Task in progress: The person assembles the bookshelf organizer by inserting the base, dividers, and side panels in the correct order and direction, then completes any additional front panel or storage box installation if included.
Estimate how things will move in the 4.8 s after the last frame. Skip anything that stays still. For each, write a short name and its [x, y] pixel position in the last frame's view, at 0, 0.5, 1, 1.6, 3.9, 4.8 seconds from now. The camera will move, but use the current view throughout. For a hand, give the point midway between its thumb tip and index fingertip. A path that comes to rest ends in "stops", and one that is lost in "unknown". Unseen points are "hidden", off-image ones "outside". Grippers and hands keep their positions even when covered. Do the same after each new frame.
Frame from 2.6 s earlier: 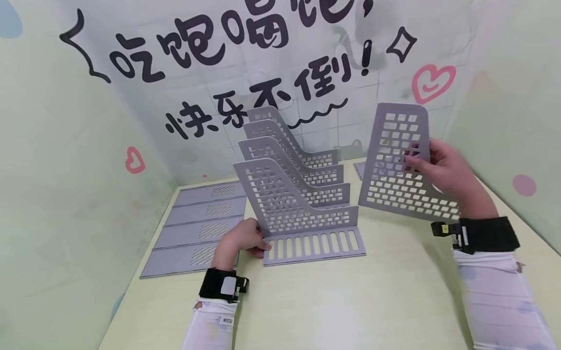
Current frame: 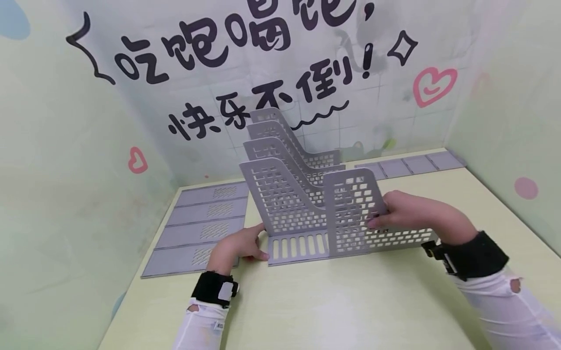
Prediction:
gray file organizer frame with dividers: [296, 191] [289, 185] [294, 179] [295, 180] [312, 190] [331, 183]
gray perforated side panel: [361, 222] [343, 224] [297, 233] [289, 235] [334, 247] [344, 241]
left hand: [263, 240] [265, 238] [265, 244] [264, 254] unknown
right hand: [371, 227] [347, 233] [308, 238] [296, 242] [364, 166] [361, 155]

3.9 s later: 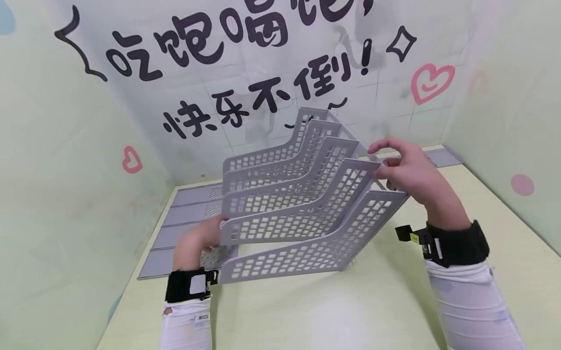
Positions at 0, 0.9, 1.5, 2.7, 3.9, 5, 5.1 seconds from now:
gray file organizer frame with dividers: [311, 190] [330, 183] [334, 182] [330, 183] stops
gray perforated side panel: [333, 248] [344, 241] [352, 237] [343, 240] [345, 241] [341, 240] [339, 240]
large gray flat panel: [186, 222] [200, 224] [223, 223] [225, 225] [219, 217] stops
right hand: [364, 166] [360, 154] [367, 154] [362, 154] [362, 155] [359, 153] [357, 153]

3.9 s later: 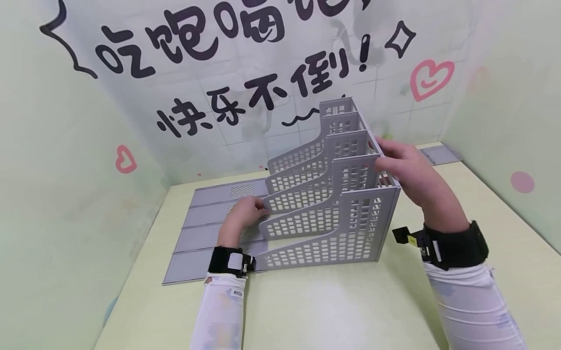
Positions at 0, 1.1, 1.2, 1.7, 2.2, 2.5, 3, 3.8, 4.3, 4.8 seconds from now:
left hand: [262, 213] [258, 211] [258, 211] [256, 211] [259, 225] [258, 224] [257, 226] [256, 216] [258, 215] [253, 190]

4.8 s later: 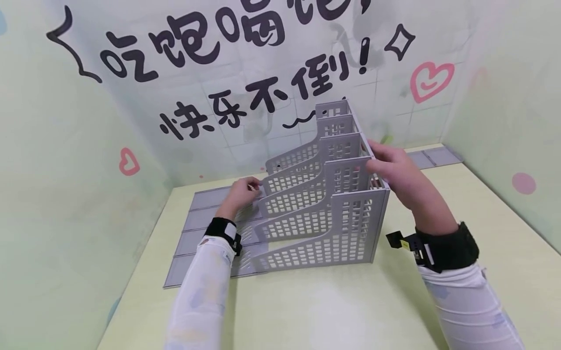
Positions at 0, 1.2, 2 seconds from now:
left hand: [254, 191] [258, 193] [256, 171]

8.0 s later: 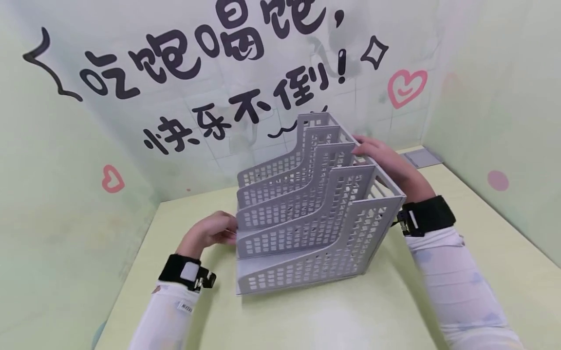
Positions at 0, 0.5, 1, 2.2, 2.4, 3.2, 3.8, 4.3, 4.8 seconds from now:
gray file organizer frame with dividers: [311, 194] [265, 208] [277, 211] stops
gray perforated side panel: [337, 255] [261, 264] [272, 267] [269, 268] stops
large gray flat panel: [272, 262] [197, 227] [218, 223] [212, 224] [210, 222] [212, 222] stops
narrow gray front strip: [421, 158] [421, 158] [421, 158] [421, 158] [421, 158] [390, 168] [387, 176] [385, 202] [388, 206]
left hand: [232, 227] [186, 163] [222, 138] [234, 143] [235, 147] [235, 154] [235, 156] [228, 151] [238, 206]
right hand: [338, 146] [324, 203] [315, 197] [303, 217] [302, 218] [337, 177] [357, 188] [376, 199] [384, 202]

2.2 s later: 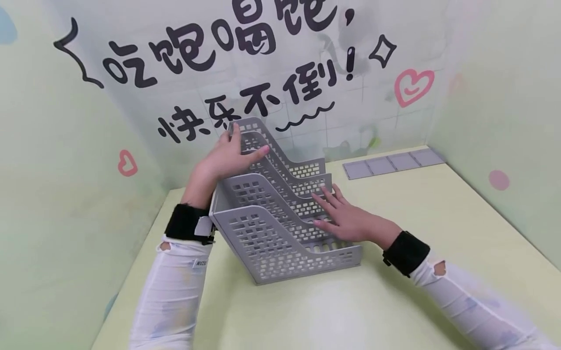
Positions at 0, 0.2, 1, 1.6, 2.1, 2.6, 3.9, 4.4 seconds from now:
large gray flat panel: [223, 204] [221, 203] [223, 202] [223, 203] [226, 203] [226, 203] [226, 203] [232, 160]
narrow gray front strip: [393, 163] [393, 163] [394, 162] [392, 170] [389, 195] [391, 199] [371, 171] [359, 185]
left hand: [244, 133] [245, 137] [245, 143] [245, 145] [239, 140] [248, 189] stops
right hand: [307, 208] [306, 208] [341, 171] [361, 184] [378, 194] [386, 197] [370, 163] [356, 173]

